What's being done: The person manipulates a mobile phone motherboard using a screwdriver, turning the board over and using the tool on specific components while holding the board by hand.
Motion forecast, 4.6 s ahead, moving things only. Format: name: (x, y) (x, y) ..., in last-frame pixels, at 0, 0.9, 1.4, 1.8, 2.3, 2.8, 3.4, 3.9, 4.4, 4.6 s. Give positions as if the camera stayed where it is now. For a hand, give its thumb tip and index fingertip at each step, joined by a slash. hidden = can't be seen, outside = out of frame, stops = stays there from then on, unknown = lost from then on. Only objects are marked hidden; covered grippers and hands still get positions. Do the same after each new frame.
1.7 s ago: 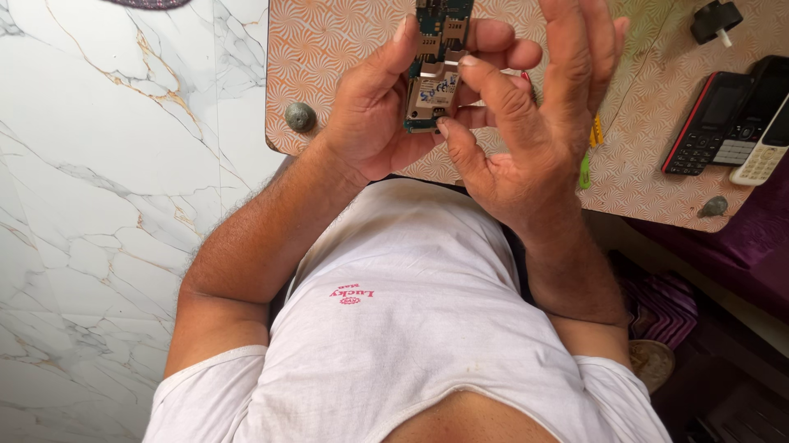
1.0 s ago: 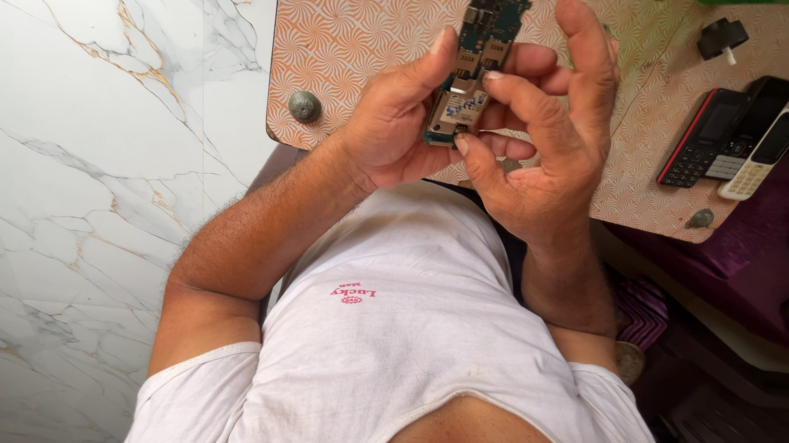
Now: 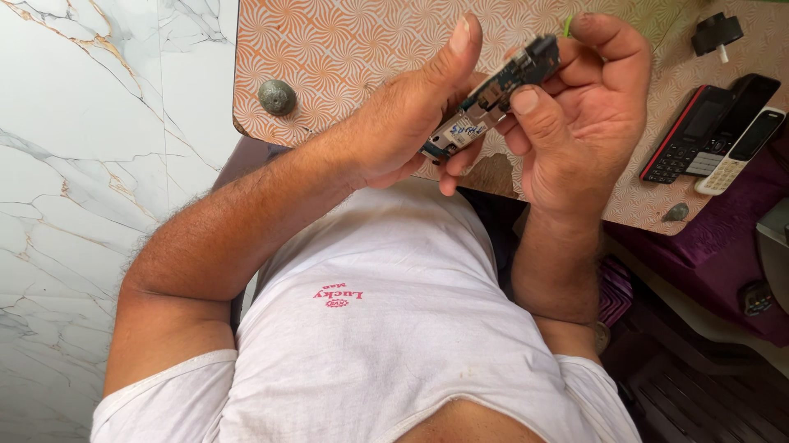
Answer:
mobile phone motherboard: (492, 98) (498, 96) (497, 89) (497, 89) (489, 84) (479, 75) (482, 59) (484, 51) (493, 51) (496, 49)
left hand: (456, 16)/(505, 141) (430, 29)/(505, 122) (438, 62)/(486, 121) (440, 82)/(481, 123) (440, 81)/(488, 106) (435, 73)/(476, 96) (449, 71)/(480, 83) (453, 68)/(485, 65) (445, 61)/(478, 91) (445, 61)/(486, 67)
right hand: (526, 87)/(580, 26) (531, 88)/(578, 33) (532, 80)/(573, 30) (528, 76)/(564, 27) (529, 80)/(561, 36) (522, 105)/(544, 82) (511, 76)/(507, 87) (508, 71)/(507, 81) (519, 77)/(511, 88) (521, 73)/(513, 82)

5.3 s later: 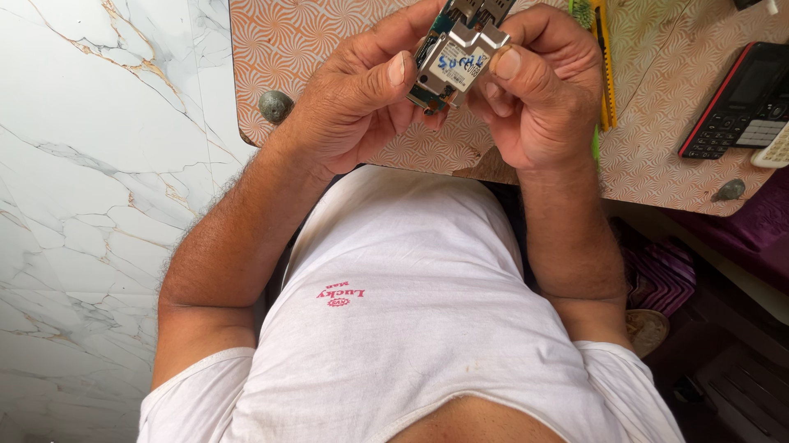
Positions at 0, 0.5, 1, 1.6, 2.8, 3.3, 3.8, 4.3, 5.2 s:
mobile phone motherboard: (467, 31) (466, 29) (464, 27) (460, 30) (472, 13) (471, 16) (487, 28) (476, 31) (457, 29)
left hand: (398, 66)/(450, 19) (397, 69)/(452, 15) (404, 66)/(453, 16) (432, 74)/(456, 28) (433, 75)/(454, 17) (427, 77)/(454, 25) (442, 92)/(464, 43) (444, 91)/(454, 47) (428, 95)/(428, 44)
right hand: (511, 55)/(503, 63) (503, 56)/(495, 64) (499, 52)/(499, 63) (489, 47)/(495, 59) (488, 54)/(497, 52) (500, 57)/(502, 51) (488, 63)/(496, 52) (487, 64)/(496, 48) (465, 75)/(499, 50)

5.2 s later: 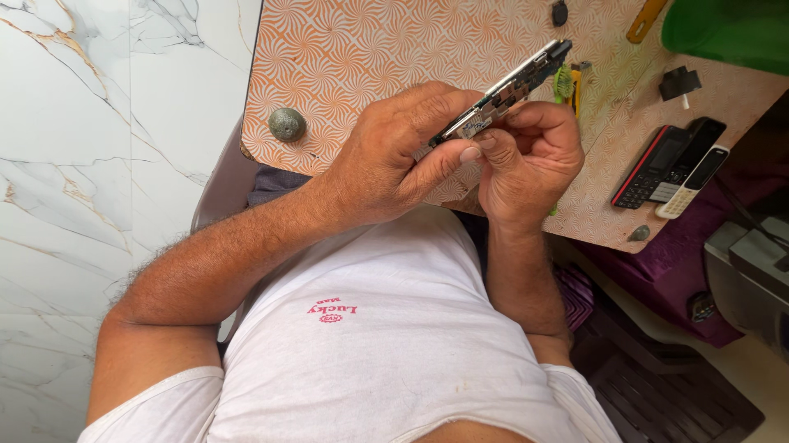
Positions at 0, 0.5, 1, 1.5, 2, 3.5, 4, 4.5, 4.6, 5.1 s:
mobile phone motherboard: (499, 98) (503, 101) (512, 103) (518, 100) (516, 100) (509, 95) (507, 93) (488, 87) (493, 91) (488, 79)
left hand: (478, 156)/(483, 111) (473, 158)/(477, 103) (472, 158)/(479, 105) (477, 166)/(477, 108) (475, 163)/(479, 109) (466, 143)/(467, 106) (469, 139)/(469, 96) (454, 133)/(456, 104) (456, 134)/(458, 108) (462, 114)/(464, 107)
right hand: (488, 134)/(517, 118) (484, 132)/(517, 117) (487, 134)/(516, 120) (484, 133)/(511, 123) (478, 135)/(506, 123) (480, 134)/(518, 106) (477, 129)/(509, 103) (506, 136)/(535, 113) (543, 136)/(570, 121) (558, 154)/(579, 139)

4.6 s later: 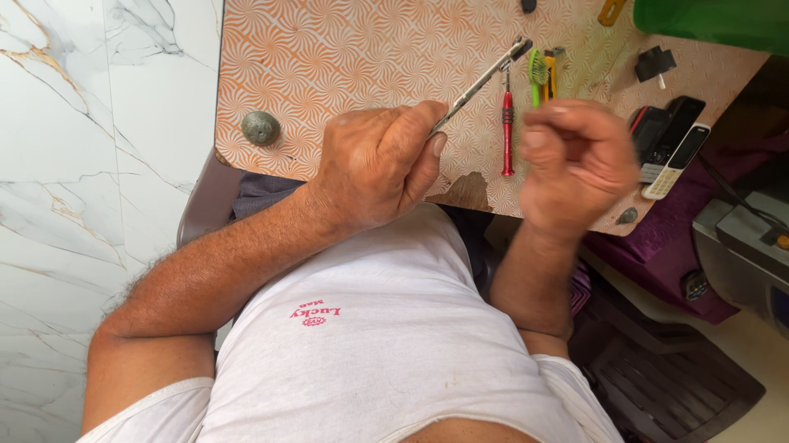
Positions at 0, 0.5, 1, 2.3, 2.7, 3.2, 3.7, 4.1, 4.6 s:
mobile phone motherboard: (476, 89) (471, 76) (475, 77) (468, 69) (466, 64) (458, 65) (456, 66) (455, 75) (454, 65)
red precision screwdriver: (508, 121) (508, 121) (555, 138) (490, 138) (490, 129) (481, 121) (482, 126) (479, 129) (468, 127)
left hand: (441, 133)/(441, 107) (446, 113)/(447, 105) (442, 117)/(446, 103) (438, 115)/(440, 105) (438, 112)/(437, 100) (437, 115)/(433, 98) (435, 122)/(430, 96) (432, 123)/(428, 106) (429, 112)/(428, 97)
right hand: (528, 130)/(555, 114) (544, 146)/(564, 130) (555, 166)/(576, 138) (492, 150)/(513, 140) (493, 149)/(513, 127) (504, 119)/(488, 110) (485, 133)/(492, 109) (480, 141)/(491, 116) (471, 138)/(480, 112)

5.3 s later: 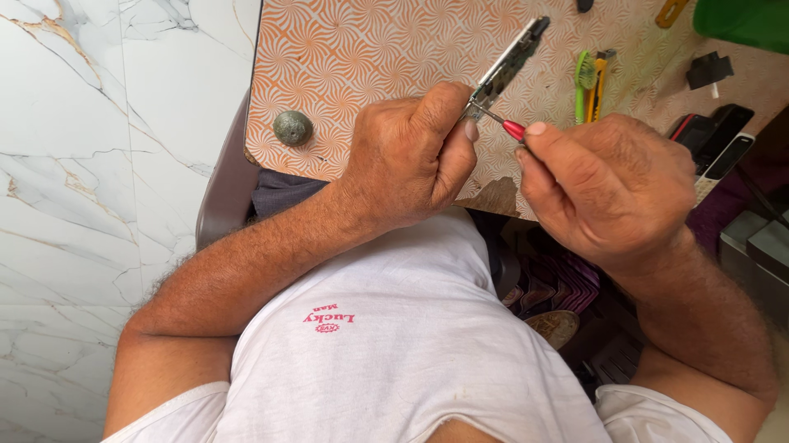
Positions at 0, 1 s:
red precision screwdriver: (518, 132) (570, 90)
left hand: (469, 123)/(467, 111) (453, 93)/(472, 104)
right hand: (517, 146)/(533, 126) (526, 110)/(551, 73)

